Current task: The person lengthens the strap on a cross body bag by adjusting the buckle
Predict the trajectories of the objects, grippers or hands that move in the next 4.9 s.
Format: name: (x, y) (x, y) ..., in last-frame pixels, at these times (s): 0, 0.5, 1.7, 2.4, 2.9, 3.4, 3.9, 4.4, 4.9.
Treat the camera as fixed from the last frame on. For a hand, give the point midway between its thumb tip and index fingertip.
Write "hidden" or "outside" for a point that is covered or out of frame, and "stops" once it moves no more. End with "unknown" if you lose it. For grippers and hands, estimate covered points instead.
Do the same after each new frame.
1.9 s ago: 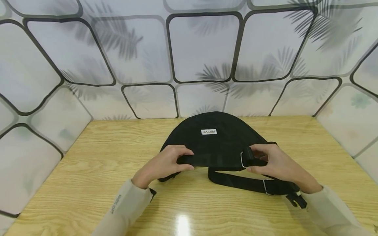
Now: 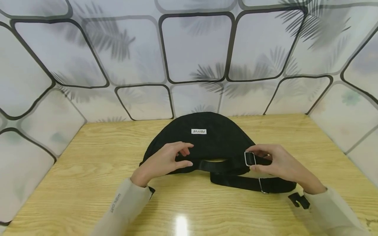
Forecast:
left hand: (193, 156) (214, 158) (240, 163) (239, 158) (240, 155) (242, 161) (238, 155) (241, 161) (236, 156)
right hand: (247, 159) (243, 157) (238, 156) (246, 153) (243, 153) (242, 153) (244, 158) stops

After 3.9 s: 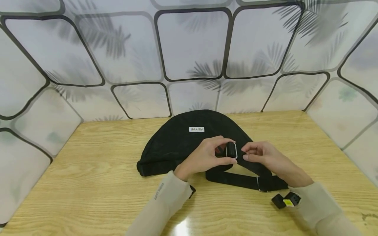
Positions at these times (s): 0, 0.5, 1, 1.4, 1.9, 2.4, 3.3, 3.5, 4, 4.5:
left hand: (235, 153) (239, 159) (234, 153) (236, 159) (235, 157) (237, 161) (235, 155) (234, 154) (227, 152) (221, 153)
right hand: (242, 156) (240, 155) (242, 155) (239, 154) (241, 156) (241, 154) (235, 150) (237, 151) (238, 152) (244, 152)

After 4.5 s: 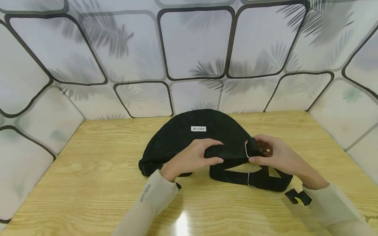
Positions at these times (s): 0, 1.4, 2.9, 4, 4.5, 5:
left hand: (223, 152) (203, 155) (187, 161) (193, 186) (173, 186) (158, 188)
right hand: (247, 152) (254, 156) (262, 166) (281, 179) (291, 169) (292, 168)

